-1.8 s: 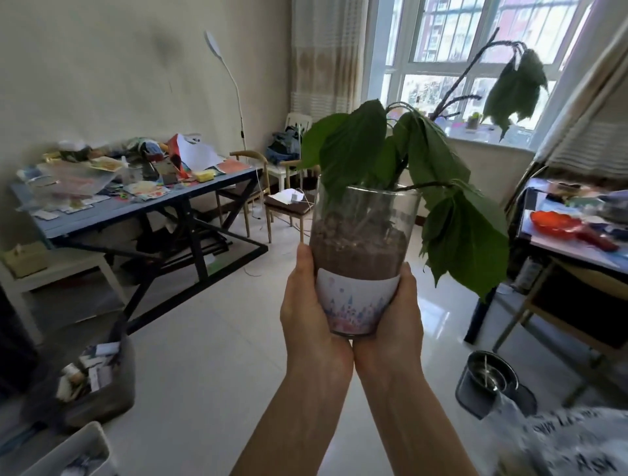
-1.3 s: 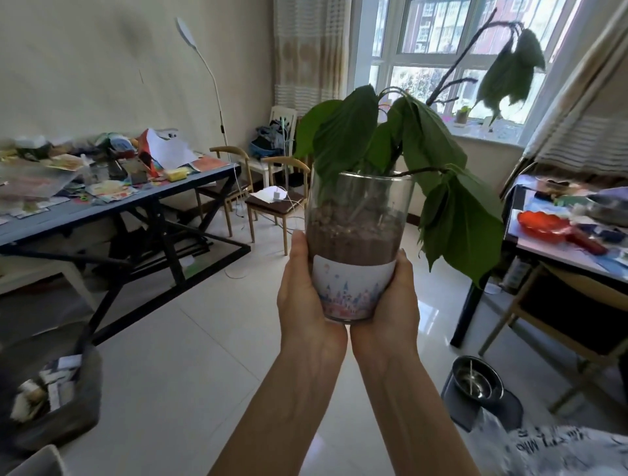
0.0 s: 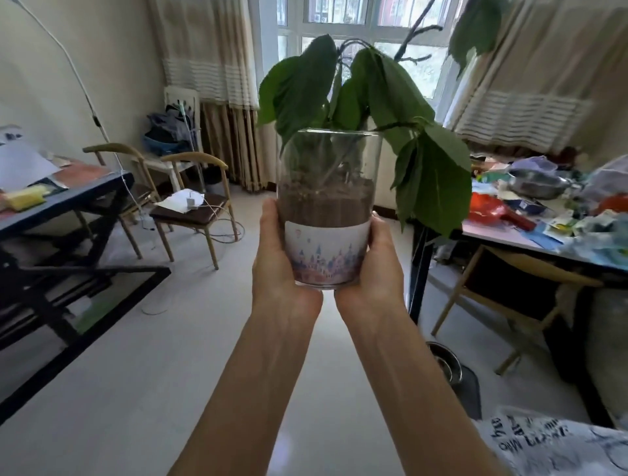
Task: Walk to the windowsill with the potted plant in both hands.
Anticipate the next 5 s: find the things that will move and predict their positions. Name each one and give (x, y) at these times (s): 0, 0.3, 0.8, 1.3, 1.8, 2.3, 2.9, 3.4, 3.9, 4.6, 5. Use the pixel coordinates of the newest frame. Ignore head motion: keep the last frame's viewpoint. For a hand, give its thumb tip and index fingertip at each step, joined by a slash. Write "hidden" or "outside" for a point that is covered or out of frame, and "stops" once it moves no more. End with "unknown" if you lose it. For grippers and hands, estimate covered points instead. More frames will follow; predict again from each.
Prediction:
leafy plant in a glass pot with a castle label: (327, 206) (328, 191) (350, 149) (373, 131) (353, 115) (332, 108) (339, 99) (347, 91) (334, 82) (329, 80) (338, 75)
left hand: (278, 200)/(308, 195) (284, 181)/(310, 180) (319, 136)/(335, 141) (351, 120)/(362, 126) (333, 105)/(349, 105) (313, 97)/(327, 101) (323, 88)/(336, 93) (333, 82)/(345, 85) (321, 74)/(332, 78) (317, 73)/(328, 75) (328, 67)/(336, 73)
right hand: (369, 215)/(337, 208) (365, 197)/(339, 191) (375, 153)/(356, 149) (393, 136)/(378, 132) (372, 118)/(357, 117) (348, 110)/(337, 112) (352, 101)/(342, 102) (359, 94)/(351, 91) (345, 83)/(336, 82) (339, 83)/(331, 82) (346, 77)/(339, 77)

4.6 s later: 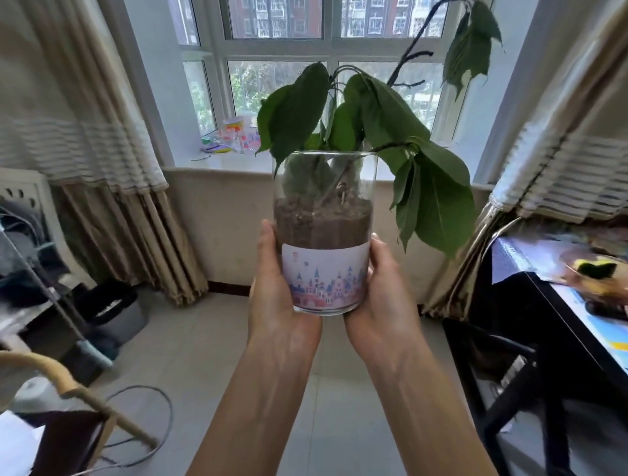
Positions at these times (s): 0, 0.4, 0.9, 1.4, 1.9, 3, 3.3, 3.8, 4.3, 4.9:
leafy plant in a glass pot with a castle label: (325, 231) (339, 179) (349, 151) (320, 130) (290, 126) (286, 111) (271, 107) (240, 101) (255, 107) (281, 99)
left hand: (273, 217)/(317, 212) (305, 163)/(331, 170) (322, 139)/(339, 145) (296, 122)/(315, 128) (267, 119)/(288, 124) (267, 104)/(278, 113) (251, 100)/(263, 107) (222, 97)/(235, 100) (238, 102)/(251, 108) (266, 95)/(276, 99)
right hand: (366, 235)/(331, 226) (367, 181)/(338, 179) (371, 153)/(350, 149) (341, 130)/(324, 127) (309, 126)/(295, 125) (301, 111)/(286, 109) (285, 106)/(272, 105) (253, 102)/(242, 101) (267, 108)/(256, 106) (292, 100)/(283, 98)

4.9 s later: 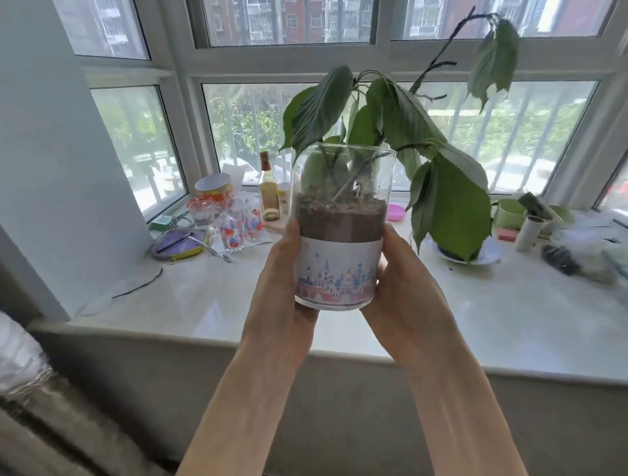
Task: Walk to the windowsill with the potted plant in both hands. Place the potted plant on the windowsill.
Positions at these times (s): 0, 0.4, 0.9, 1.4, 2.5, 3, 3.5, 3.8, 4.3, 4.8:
leafy plant in a glass pot with a castle label: (341, 226) (346, 221) (328, 186) (330, 193) (336, 216) (335, 226) (333, 226) (333, 227) (331, 231) (331, 232)
left hand: (293, 227)/(322, 219) (311, 214)/(335, 212) (299, 178)/(323, 182) (305, 182)/(325, 190) (319, 207)/(332, 212) (314, 218)/(331, 220) (312, 220)/(329, 222) (312, 220)/(329, 223) (311, 224)/(325, 225) (311, 228)/(326, 227)
right hand: (379, 226)/(344, 214) (375, 219)/(351, 210) (350, 185)/(336, 180) (350, 190)/(336, 184) (352, 213)/(340, 211) (348, 223)/(340, 219) (345, 223)/(339, 220) (345, 224)/(339, 220) (342, 229)/(339, 221) (343, 232)/(341, 224)

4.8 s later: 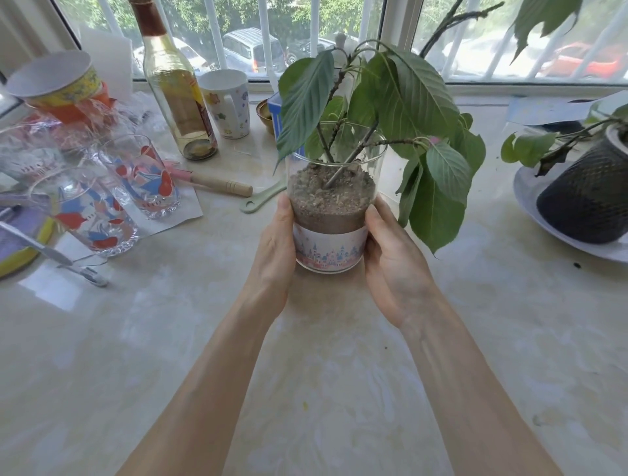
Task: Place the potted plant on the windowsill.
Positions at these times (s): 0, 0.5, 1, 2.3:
leafy plant in a glass pot with a castle label: (332, 203) (333, 207) (332, 210) (330, 216)
left hand: (284, 195)/(321, 191) (282, 199)/(319, 193) (282, 202)/(319, 197) (278, 209)/(317, 206)
right hand: (363, 205)/(352, 179) (362, 211)/(351, 183) (362, 214)/(350, 187) (363, 222)/(358, 204)

